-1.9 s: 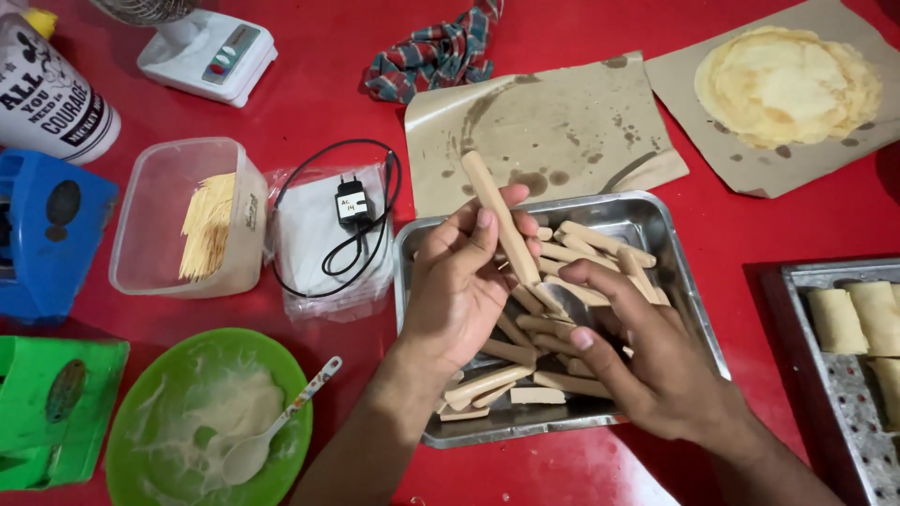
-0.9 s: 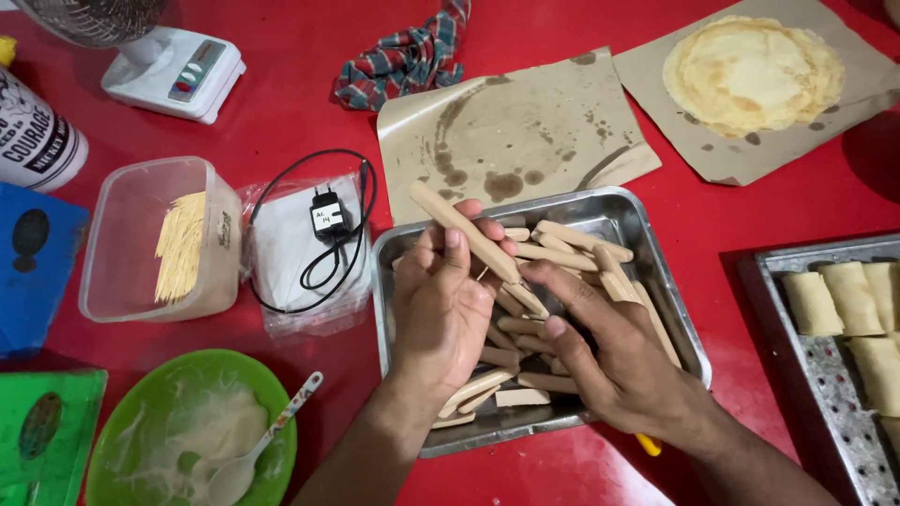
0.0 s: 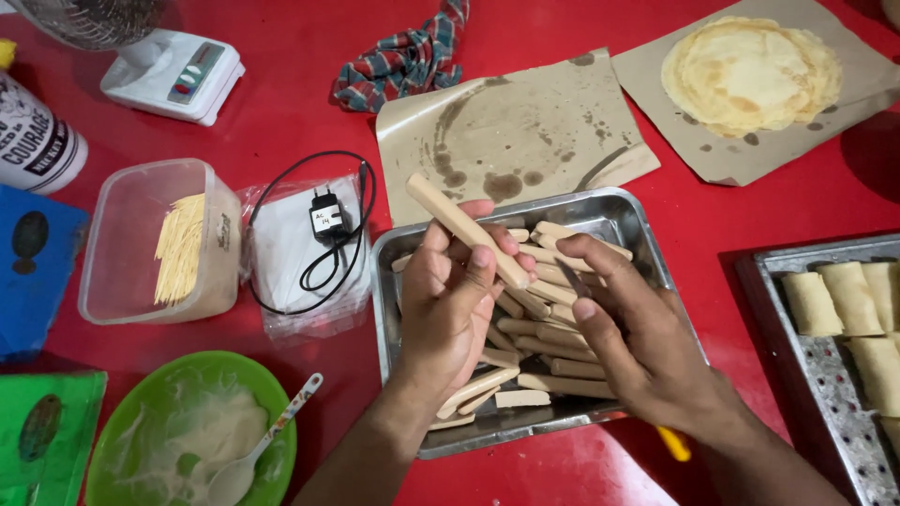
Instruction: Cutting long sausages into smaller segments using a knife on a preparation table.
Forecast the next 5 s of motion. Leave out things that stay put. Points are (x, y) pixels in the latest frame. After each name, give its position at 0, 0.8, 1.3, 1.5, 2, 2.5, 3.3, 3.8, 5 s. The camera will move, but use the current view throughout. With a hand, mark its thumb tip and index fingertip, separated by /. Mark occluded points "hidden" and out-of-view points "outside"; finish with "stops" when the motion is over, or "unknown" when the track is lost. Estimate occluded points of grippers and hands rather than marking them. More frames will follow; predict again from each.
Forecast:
yellow-handled knife: (607, 330) (570, 326) (573, 332) (580, 339) (584, 352) (574, 337) (578, 331) (602, 337) (612, 319)
long pale sausage: (468, 232) (464, 231) (458, 229) (457, 229) (458, 240) (442, 227) (466, 238) (484, 245) (515, 248)
left hand: (490, 251)/(489, 211) (485, 251)/(484, 213) (479, 248)/(479, 212) (482, 250)/(480, 214) (493, 260)/(477, 225) (467, 248)/(457, 210) (499, 255)/(488, 225) (506, 270)/(506, 215) (530, 269)/(538, 227)
right hand: (579, 304)/(560, 247) (551, 316)/(541, 257) (547, 320)/(527, 255) (553, 315)/(528, 265) (557, 295)/(535, 246) (540, 316)/(521, 249) (552, 295)/(553, 242) (551, 304)/(555, 271) (582, 253)/(569, 258)

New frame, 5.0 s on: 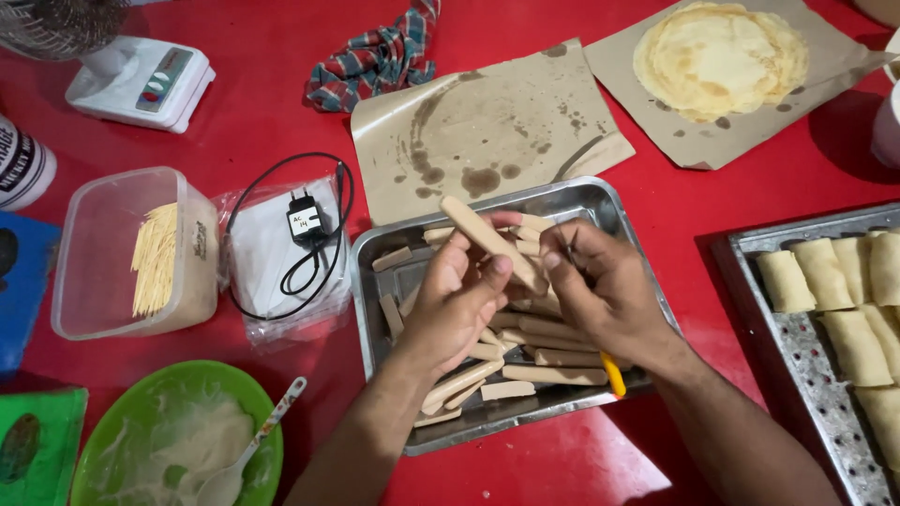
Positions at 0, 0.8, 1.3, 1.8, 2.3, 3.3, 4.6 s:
long pale sausage: (492, 243) (481, 234) (503, 254) (528, 275) (531, 284) (525, 283) (439, 389)
clear plastic sausage casing: hidden hidden hidden (587, 241) (596, 231) (700, 173) outside
left hand: (506, 263)/(514, 221) (487, 252)/(484, 189) (513, 264)/(516, 217) (523, 275)/(532, 226) (530, 278)/(534, 226) (524, 266)/(547, 245) (456, 325)/(452, 322)
right hand: (558, 245)/(546, 251) (529, 259)/(524, 248) (552, 248)/(553, 256) (610, 206)/(606, 215) (633, 207)/(633, 220) (725, 182)/(736, 177) outside

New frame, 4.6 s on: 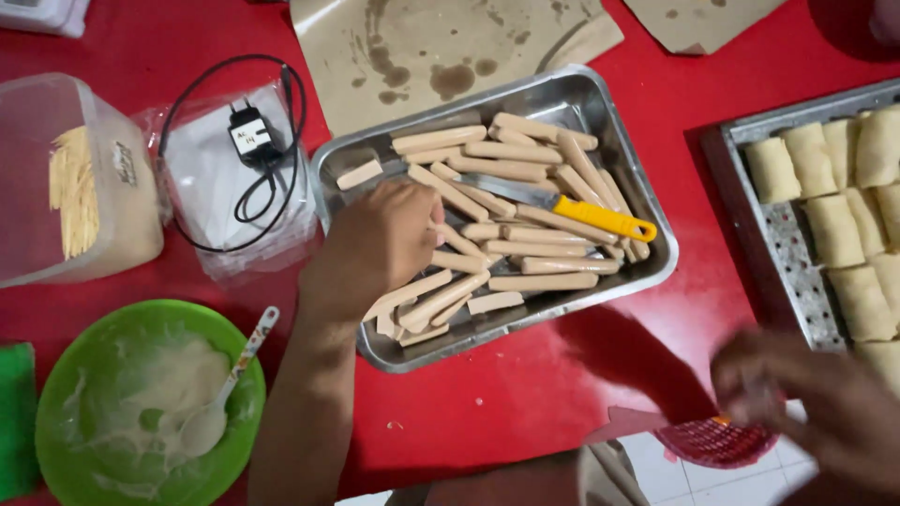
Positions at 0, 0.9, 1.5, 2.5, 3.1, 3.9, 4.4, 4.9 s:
yellow-handled knife: (558, 205) (558, 205) (558, 205) (552, 208) (551, 157) (472, 230) (520, 222) (497, 227)
long pale sausage: hidden hidden (469, 222) (434, 177) (387, 133) (394, 152) (386, 146) (346, 132)
left hand: (432, 232)/(427, 229) (442, 227)/(434, 201) (454, 229)/(471, 229) (432, 177)/(450, 137) (363, 130)/(391, 81) (376, 142)/(397, 115) (397, 158)/(406, 99) (371, 148)/(359, 84)
right hand: (727, 411)/(728, 408) (754, 446)/(769, 431) (754, 448)/(749, 427) (548, 226)/(533, 183) (549, 177)/(528, 146) (464, 240)/(451, 193) (505, 188)/(489, 150) (491, 231)/(468, 194)

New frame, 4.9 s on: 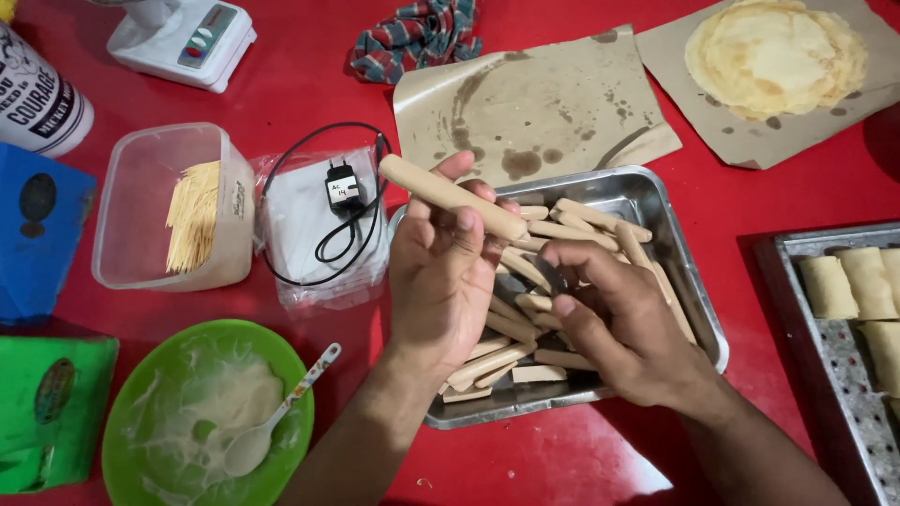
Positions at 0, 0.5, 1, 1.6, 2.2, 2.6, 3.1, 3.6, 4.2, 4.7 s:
yellow-handled knife: (565, 295) (587, 324) (589, 322) (600, 319) (612, 339) (607, 321) (643, 305) (623, 326) (606, 313) (630, 296)
long pale sausage: (453, 198) (462, 207) (462, 220) (463, 217) (473, 216) (485, 219) (488, 220) (472, 205) (472, 211) (478, 208)
left hand: (476, 215)/(466, 161) (489, 230)/(476, 174) (514, 233)/(481, 214) (508, 233)/(482, 206) (502, 236)/(489, 200) (512, 233)/(503, 206) (512, 249)/(506, 208) (498, 233)/(486, 184) (506, 224)/(494, 205) (500, 236)/(490, 198)
right hand: (561, 298)/(542, 262) (556, 283)/(540, 230) (566, 269)/(548, 223) (567, 280)/(549, 220) (576, 268)/(550, 230) (576, 269)/(555, 232) (616, 220)/(596, 182) (574, 277)/(540, 226) (565, 265)/(544, 220) (586, 227)/(567, 197)

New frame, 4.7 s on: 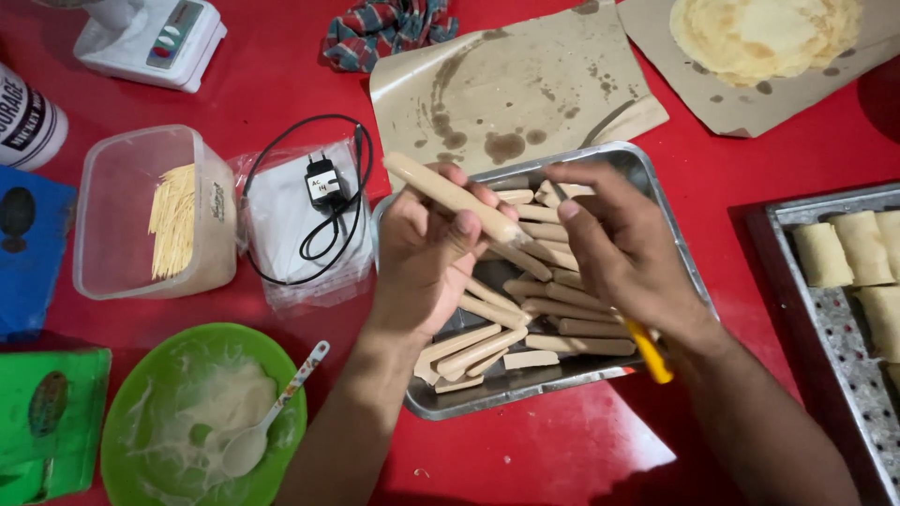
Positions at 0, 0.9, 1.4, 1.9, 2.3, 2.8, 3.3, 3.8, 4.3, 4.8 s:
yellow-handled knife: (607, 278) (573, 275) (579, 286) (586, 298) (586, 298) (586, 298) (573, 274) (562, 254) (533, 256) (549, 275)
long pale sausage: (450, 195) (466, 192) (482, 203) (470, 197) (477, 201) (465, 192) (430, 178) (397, 174) (394, 174) (421, 181)
left hand: (472, 223)/(463, 184) (502, 211)/(477, 179) (515, 223)/(493, 192) (501, 214)/(485, 185) (512, 227)/(492, 194) (494, 207)/(483, 185) (457, 184)/(446, 164) (425, 183)/(415, 163) (423, 184)/(413, 162) (454, 192)/(443, 171)
right hand: (565, 208)/(545, 177) (541, 226)/(542, 217) (558, 218)/(552, 220) (529, 242)/(536, 220) (532, 240)/(540, 243) (541, 227)/(540, 230) (551, 296)/(565, 293) (541, 248)/(526, 256) (520, 248)/(502, 251) (530, 240)/(512, 179)

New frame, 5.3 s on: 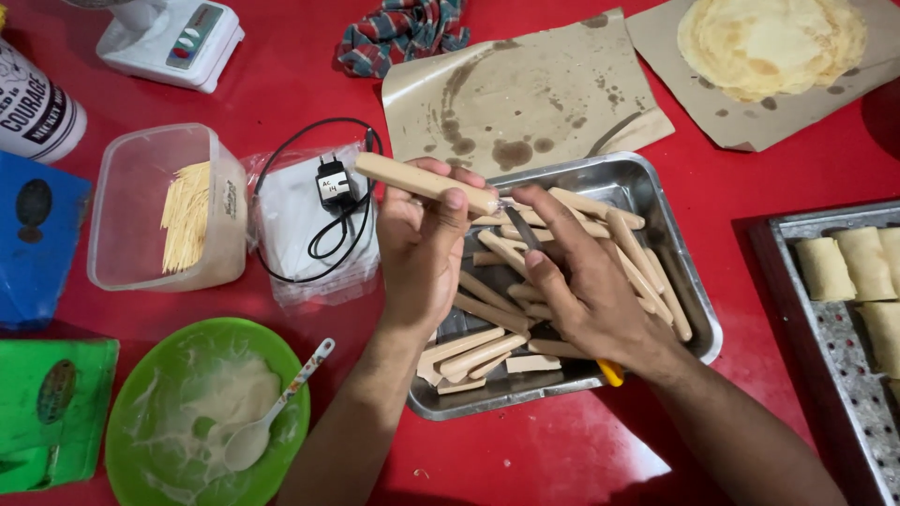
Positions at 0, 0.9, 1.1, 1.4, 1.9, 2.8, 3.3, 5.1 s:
yellow-handled knife: (558, 288) (593, 275) (594, 271) (586, 262) (600, 270) (683, 199) (787, 192) hidden
long pale sausage: (426, 184) (469, 200) (483, 205) (492, 211) (494, 225) (528, 252) (530, 256) (442, 298)
clear plastic sausage casing: hidden hidden hidden hidden (551, 242) (626, 175) (736, 148) hidden
left hand: (457, 194)/(447, 175) (492, 217)/(481, 184) (505, 224)/(495, 182) (509, 219)/(506, 196) (507, 228)/(507, 201) (535, 243)/(540, 209) (539, 251)/(555, 230) (460, 366)/(457, 343)
right hand: (532, 252)/(516, 187) (540, 243)/(533, 235) (551, 236)/(540, 237) (554, 232)/(544, 238) (552, 229)/(546, 239) (665, 156)/(659, 179) (798, 123)/(805, 116) outside

